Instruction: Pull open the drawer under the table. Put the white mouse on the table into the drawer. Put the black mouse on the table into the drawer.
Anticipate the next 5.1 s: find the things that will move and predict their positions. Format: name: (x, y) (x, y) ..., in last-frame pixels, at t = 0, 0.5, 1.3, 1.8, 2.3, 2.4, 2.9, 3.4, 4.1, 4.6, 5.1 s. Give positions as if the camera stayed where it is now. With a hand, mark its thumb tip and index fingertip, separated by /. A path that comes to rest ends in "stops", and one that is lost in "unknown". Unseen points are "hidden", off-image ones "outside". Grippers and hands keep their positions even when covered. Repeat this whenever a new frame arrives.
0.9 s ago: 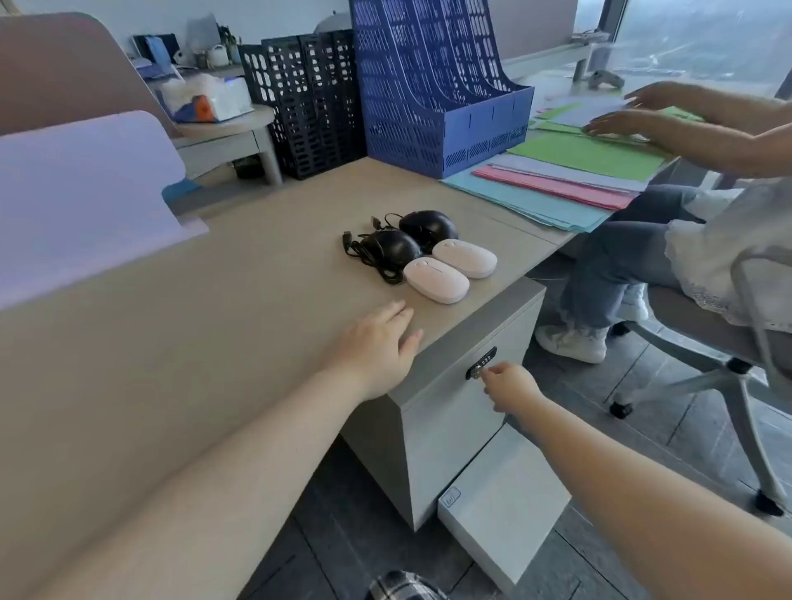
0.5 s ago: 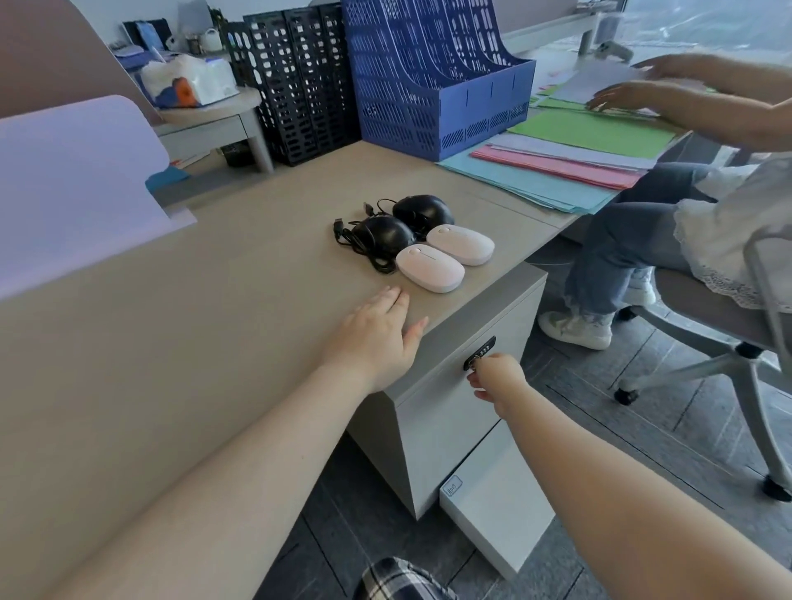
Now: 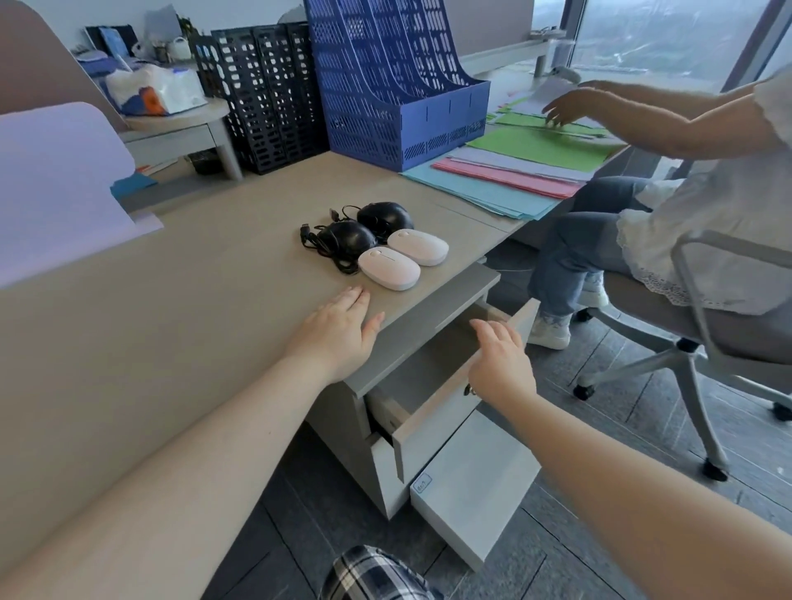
light wooden drawer: (448, 377) (463, 391) (502, 426) (508, 434) stops
white wireless mouse: (389, 267) (389, 267) (389, 267) (389, 267) (393, 265) (394, 265) (466, 327) (462, 410) (458, 404) stops
white wireless mouse: (418, 246) (418, 246) (418, 246) (418, 246) (411, 242) (414, 242) (504, 306) (482, 377) stops
left hand: (377, 314)/(363, 288) (378, 339)/(364, 306) (380, 350)/(366, 315) (390, 296)/(360, 267) (430, 275)/(373, 237) (431, 276)/(371, 233) (501, 347)/(448, 284) (493, 421)/(455, 361) (494, 397)/(456, 350) (420, 246)/(398, 227) (390, 239)/(360, 210)
right hand: (484, 358)/(475, 324) (496, 393)/(517, 417) (575, 441)/(583, 449) (469, 299)/(477, 321) (403, 244)/(420, 216) (404, 244)/(426, 215) (498, 317)/(506, 292) (477, 392)/(484, 358) (487, 369)/(488, 355) (449, 254)/(451, 260) (383, 222)/(397, 190)

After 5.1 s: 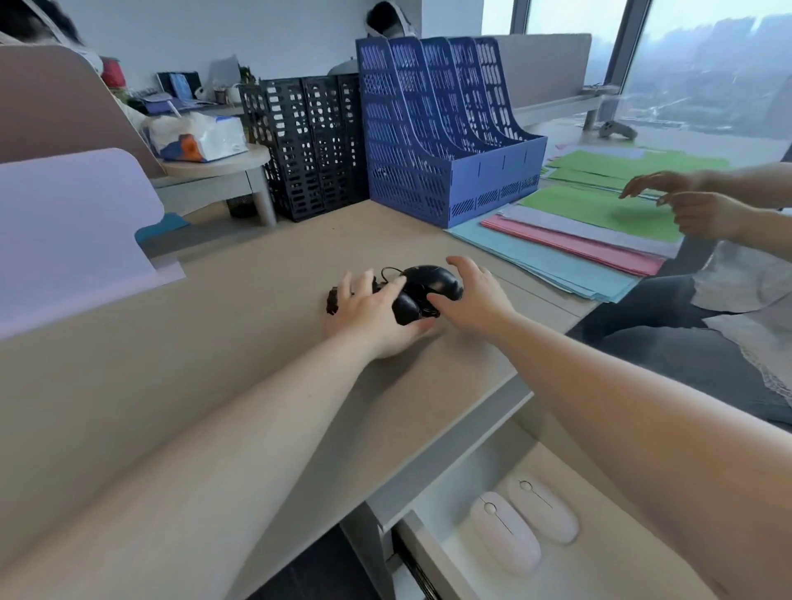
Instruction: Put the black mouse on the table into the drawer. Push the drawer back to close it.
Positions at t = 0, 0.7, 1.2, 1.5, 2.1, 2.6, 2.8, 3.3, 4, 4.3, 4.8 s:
light wooden drawer: (569, 544) (569, 544) (569, 544) (569, 544) (569, 544) (569, 544) (569, 544) (569, 544) (567, 570) (524, 540) (483, 479)
black wired mouse: (398, 304) (387, 324) (527, 424) (586, 556) outside outside outside outside outside stops
black wired mouse: (433, 283) (445, 293) (602, 377) (667, 516) (636, 585) (608, 578) (601, 570) (607, 568) (610, 574) stops
left hand: (439, 319)/(403, 278) (397, 341)/(391, 309) (563, 459)/(563, 416) outside/(618, 551) outside outside outside outside/(573, 575) (527, 417)/(504, 364) (481, 376)/(444, 338) (459, 367)/(433, 332)
right hand: (430, 294)/(448, 257) (445, 308)/(456, 276) (614, 402)/(613, 359) (685, 551)/(671, 520) outside/(645, 562) outside/(599, 554) outside/(593, 543) (626, 580)/(619, 548) (775, 596)/(789, 545) (683, 523)/(709, 503) (576, 449)/(575, 446)

